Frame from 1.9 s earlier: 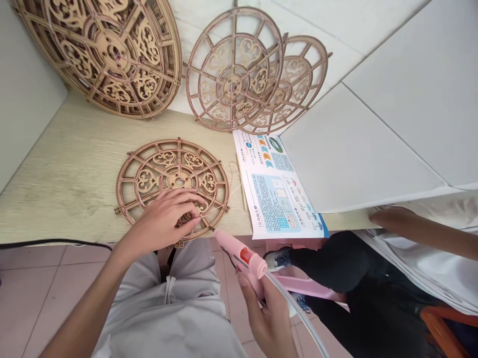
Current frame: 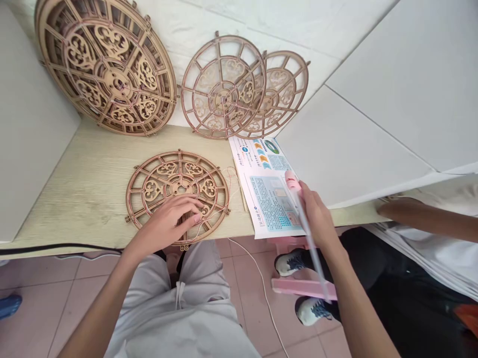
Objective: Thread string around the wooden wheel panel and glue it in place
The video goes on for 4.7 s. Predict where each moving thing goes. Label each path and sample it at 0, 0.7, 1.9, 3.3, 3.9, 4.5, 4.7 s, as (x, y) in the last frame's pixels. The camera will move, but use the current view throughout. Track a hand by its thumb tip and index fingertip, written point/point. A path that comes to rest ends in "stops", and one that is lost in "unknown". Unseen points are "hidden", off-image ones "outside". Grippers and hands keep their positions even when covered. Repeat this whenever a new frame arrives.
pink hot glue gun: (294, 189) (284, 185) stops
left hand: (202, 216)/(200, 220) (191, 236)/(190, 235) (194, 237)/(192, 238) (193, 237)/(189, 241) (201, 232)/(193, 240) stops
right hand: (296, 199)/(293, 181) (229, 217)/(222, 213) (207, 233)/(209, 234) (208, 230)/(206, 234) (224, 236)/(212, 229) (215, 247)/(214, 231) (215, 247)/(214, 231)

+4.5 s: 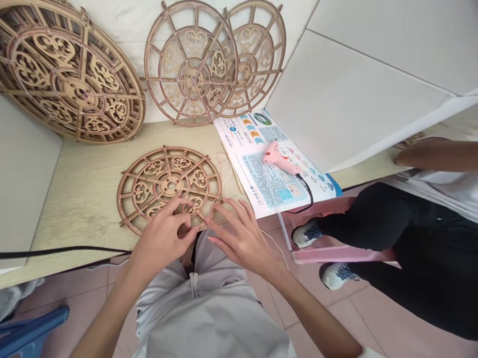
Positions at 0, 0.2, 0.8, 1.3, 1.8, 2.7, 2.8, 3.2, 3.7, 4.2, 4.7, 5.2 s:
left hand: (196, 224)/(185, 235) (196, 224)/(185, 234) (195, 220)/(194, 227) (210, 200)/(215, 199) (210, 208)/(211, 212) (212, 201)/(212, 206) (212, 203)/(212, 207) stops
right hand: (211, 237)/(207, 221) (212, 236)/(208, 221) (222, 228)/(211, 214) (217, 224)/(215, 207) (220, 218)/(215, 203) (213, 229)/(213, 211) (213, 230)/(213, 212) (213, 230)/(216, 210) (214, 229)/(215, 212) stops

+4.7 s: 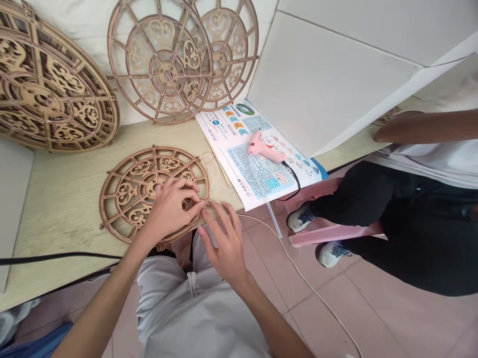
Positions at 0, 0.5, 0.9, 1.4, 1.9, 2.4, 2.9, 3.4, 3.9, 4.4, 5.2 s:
left hand: (201, 202)/(198, 208) (200, 205)/(198, 209) (201, 207)/(199, 210) (196, 212)/(197, 214) (193, 216)/(195, 222) (192, 219)/(196, 223) (192, 220)/(195, 222) (181, 221)/(187, 225) (179, 234)/(182, 233) (177, 233)/(182, 236) (172, 236)/(171, 242)
right hand: (203, 228)/(202, 211) (204, 228)/(201, 214) (221, 210)/(212, 202) (200, 205)/(201, 205) (196, 215)/(202, 212) (196, 215)/(203, 213) (195, 216)/(204, 214) (195, 220)/(205, 213) (186, 228)/(200, 218) (184, 229)/(196, 221) (181, 234)/(188, 227)

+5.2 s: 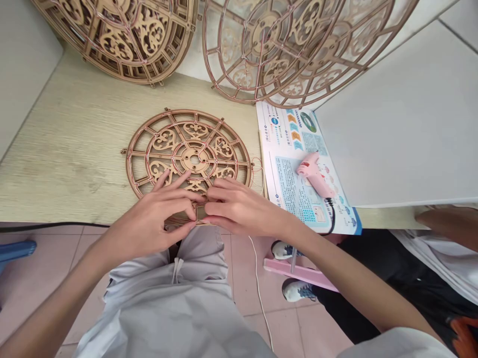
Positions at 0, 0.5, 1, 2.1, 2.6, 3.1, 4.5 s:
right hand: (202, 223)/(209, 217) (201, 219)/(204, 221) (198, 222)/(201, 227) (203, 242)/(202, 227) (204, 240)/(204, 228) (211, 238)/(204, 228) (203, 219)/(204, 225)

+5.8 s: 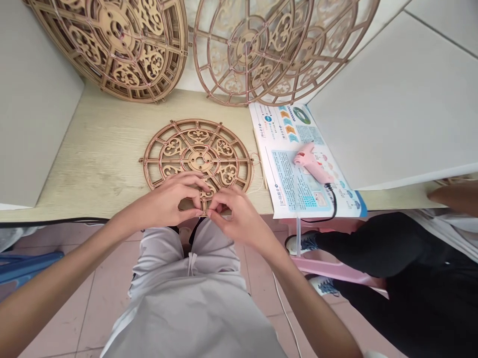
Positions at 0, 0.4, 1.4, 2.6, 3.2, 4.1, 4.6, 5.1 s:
right hand: (210, 211)/(213, 217) (210, 210)/(214, 217) (213, 212)/(214, 218) (212, 226)/(209, 216) (211, 224)/(205, 216) (215, 210)/(219, 218) (218, 205)/(212, 214) (221, 204)/(223, 216)

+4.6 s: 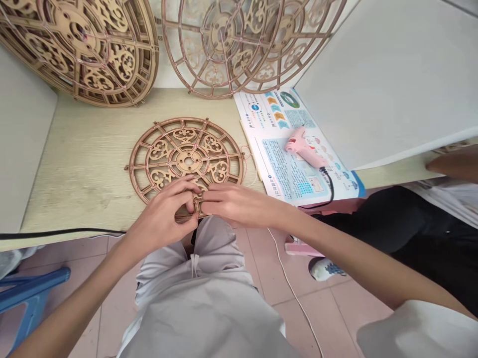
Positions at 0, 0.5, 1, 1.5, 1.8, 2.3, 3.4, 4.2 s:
right hand: (211, 206)/(206, 216) (213, 206)/(217, 217) (217, 203)/(225, 213) (220, 207)/(216, 208) (214, 207)/(219, 211) (213, 207)/(223, 213) (211, 206)/(224, 211) (207, 209)/(219, 211)

